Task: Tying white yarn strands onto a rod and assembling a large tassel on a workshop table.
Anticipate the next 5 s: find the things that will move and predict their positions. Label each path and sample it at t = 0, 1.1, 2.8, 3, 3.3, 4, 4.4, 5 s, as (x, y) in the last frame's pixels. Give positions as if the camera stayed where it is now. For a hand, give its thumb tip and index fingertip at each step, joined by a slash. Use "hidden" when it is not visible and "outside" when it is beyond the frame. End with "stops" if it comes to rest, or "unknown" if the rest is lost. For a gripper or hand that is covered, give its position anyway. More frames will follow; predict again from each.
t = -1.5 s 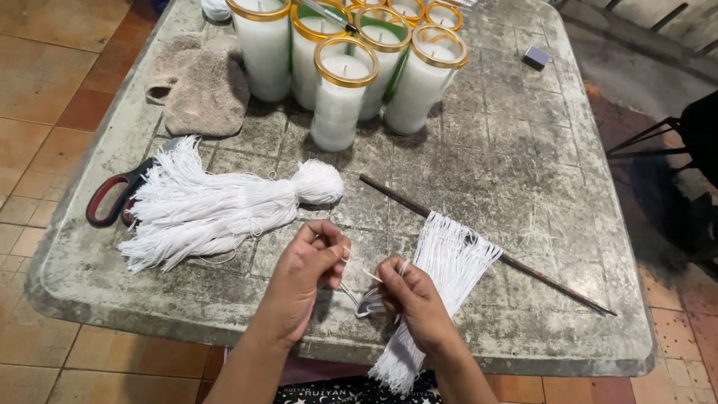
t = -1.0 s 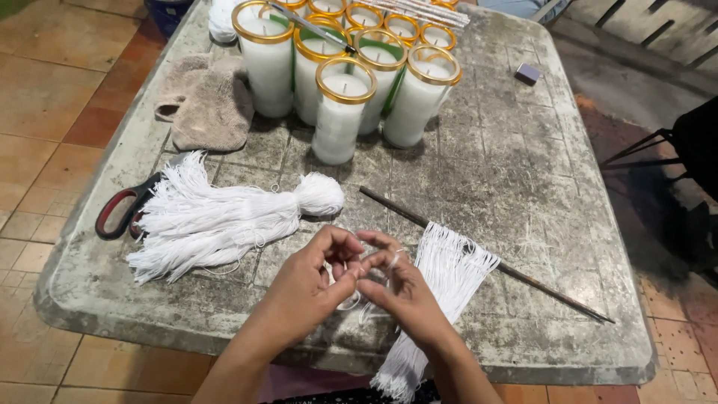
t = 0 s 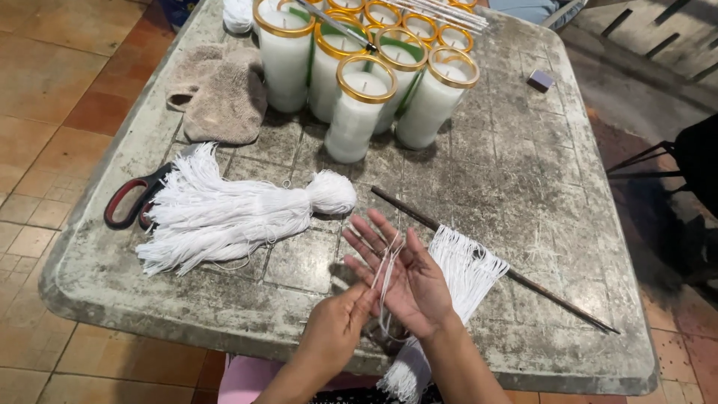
large white yarn bundle: (245, 214) (247, 231) (233, 223) (227, 216) (238, 217) stops
loose white yarn strands: (387, 269) (386, 286) (473, 364) (469, 325) (462, 251) (354, 262) (383, 263) (411, 260)
left hand: (373, 296)/(377, 320) (327, 275)/(330, 247) (315, 242)/(324, 219) (325, 210)/(338, 191) (354, 270)/(369, 251) (323, 277)/(318, 267) (346, 261)/(365, 235) (308, 270)/(310, 270)
right hand: (409, 230)/(369, 216) (378, 257)/(379, 251) (543, 380)/(543, 361) unknown

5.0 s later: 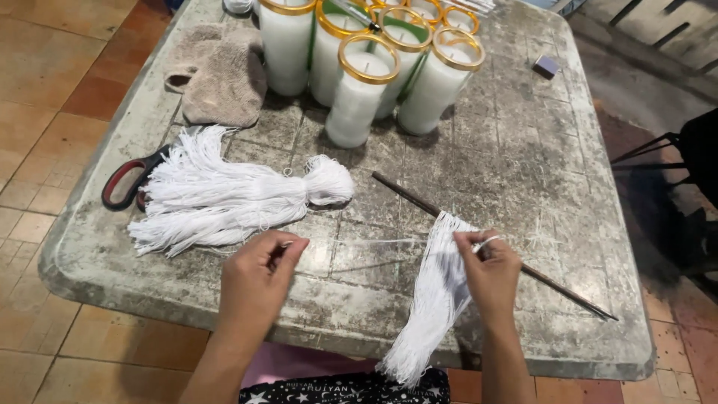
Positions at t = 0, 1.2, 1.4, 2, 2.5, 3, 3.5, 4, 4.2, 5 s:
loose white yarn strands: (409, 241) (419, 245) (409, 252) (367, 251) (378, 286) (398, 259) (401, 259) (405, 261) (402, 259) (395, 259)
left hand: (304, 249)/(307, 249) (320, 260)/(333, 273) (328, 263)/(332, 261) (358, 270)/(346, 249) (378, 272)/(374, 269) (386, 283)/(386, 301) (386, 257)/(383, 253) (393, 271)/(394, 255) (391, 265)/(388, 253) (378, 262)/(380, 261)
right hand: (455, 239)/(456, 246) (481, 231)/(480, 245) (435, 244)/(441, 235) (367, 257)/(366, 246) (386, 294)/(388, 281) (403, 257)/(406, 251) (391, 272)/(393, 265) (403, 268)/(395, 266) (401, 265)/(397, 267) (399, 254)/(399, 268)

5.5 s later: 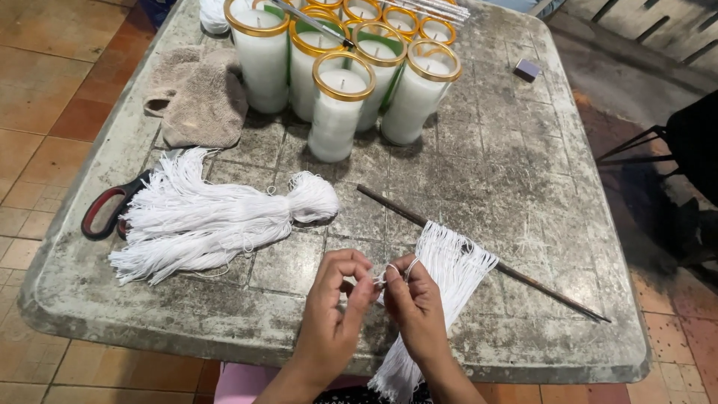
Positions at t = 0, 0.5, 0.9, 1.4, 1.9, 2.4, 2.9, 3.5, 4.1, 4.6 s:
loose white yarn strands: (383, 277) (376, 292) (375, 282) (375, 287) (369, 287) (365, 283) (358, 282) (371, 284) (374, 286) (367, 299)
left hand: (366, 280)/(371, 281) (354, 272)/(362, 274) (349, 272)/(340, 265) (336, 266)/(326, 252) (357, 254)/(352, 242) (356, 242)/(348, 233) (354, 238)/(344, 232) (360, 269)/(359, 266) (349, 261)/(350, 267) (344, 269)/(341, 257)
right hand: (389, 272)/(387, 282) (417, 261)/(399, 279) (377, 286)/(379, 293) (376, 290)/(377, 299) (369, 296)/(365, 300) (356, 290)/(362, 279) (348, 279)/(353, 274) (371, 267)/(368, 263) (369, 283)/(370, 273) (378, 284)/(375, 281)

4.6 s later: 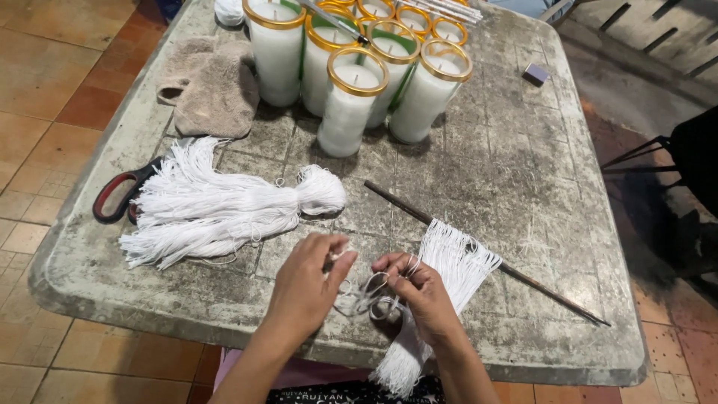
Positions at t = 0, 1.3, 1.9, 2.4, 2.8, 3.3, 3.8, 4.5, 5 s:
large white yarn bundle: (231, 208) (231, 208) (231, 208) (231, 208) (231, 208) (244, 219) (245, 219) (243, 198) (243, 198)
loose white yarn strands: (375, 291) (377, 298) (367, 284) (371, 257) (387, 268) (378, 268) (372, 269) (469, 299) (404, 244)
left hand: (353, 260)/(349, 249) (359, 255)/(359, 264) (352, 253)/(365, 243) (367, 290)/(373, 317) (336, 267)/(328, 270) (317, 267)/(321, 239) (315, 266)/(319, 239) (356, 215)/(352, 187) (293, 258)/(301, 244)
right hand: (386, 276)/(382, 273) (383, 274)/(365, 278) (363, 251)/(348, 264) (393, 211)/(340, 222) (381, 209)/(377, 205) (367, 230)/(367, 225) (353, 233)/(349, 225) (406, 261)/(411, 235) (447, 234)/(459, 227)

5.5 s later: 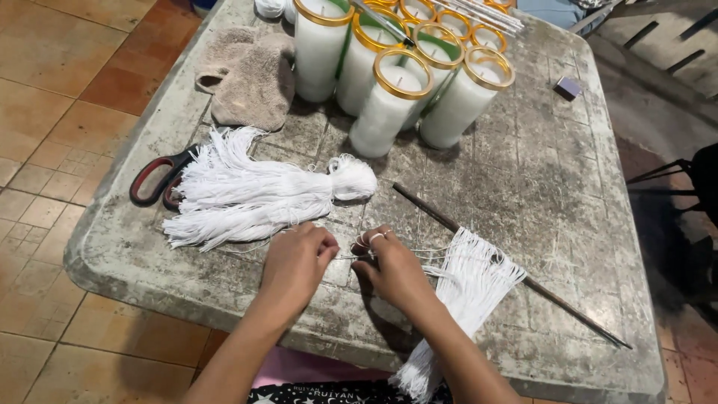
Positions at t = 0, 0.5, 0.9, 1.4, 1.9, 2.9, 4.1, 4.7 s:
loose white yarn strands: (387, 254) (383, 251) (370, 251) (375, 249) (407, 256) (454, 262) (418, 302) (421, 290)
left hand: (336, 257)/(331, 254) (320, 261)/(315, 261) (290, 264)/(284, 266) (291, 274)/(283, 279) (312, 269)/(301, 270) (346, 261)/(350, 257) (422, 297)/(421, 283) (410, 275)/(404, 277)
right hand: (354, 270)/(359, 251) (356, 263)/(361, 256) (358, 263)/(365, 258) (377, 258)/(384, 254) (429, 225)/(428, 253) (495, 249)/(500, 246) (428, 291)/(425, 282) (414, 285)/(414, 285)

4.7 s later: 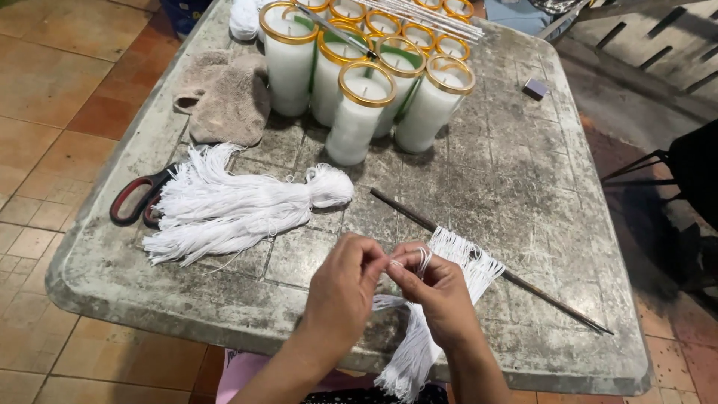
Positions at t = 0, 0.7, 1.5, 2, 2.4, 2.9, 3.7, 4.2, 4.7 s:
loose white yarn strands: (398, 275) (390, 277) (381, 278) (389, 271) (390, 267) (396, 267) (395, 263) (374, 267) (384, 260)
left hand: (386, 261)/(381, 264) (389, 266)/(388, 261) (356, 256)/(353, 248) (373, 264)/(374, 255) (369, 253)/(369, 243) (363, 264)/(362, 274) (377, 290)/(372, 301) (366, 263)/(366, 269) (372, 275)/(372, 271)
right hand: (392, 271)/(392, 272) (400, 259)/(395, 272) (387, 269)/(386, 274) (388, 266)/(382, 257) (381, 263)/(383, 263) (432, 233)/(423, 237) (379, 265)/(385, 268) (377, 273)/(358, 258) (409, 238)/(381, 230)

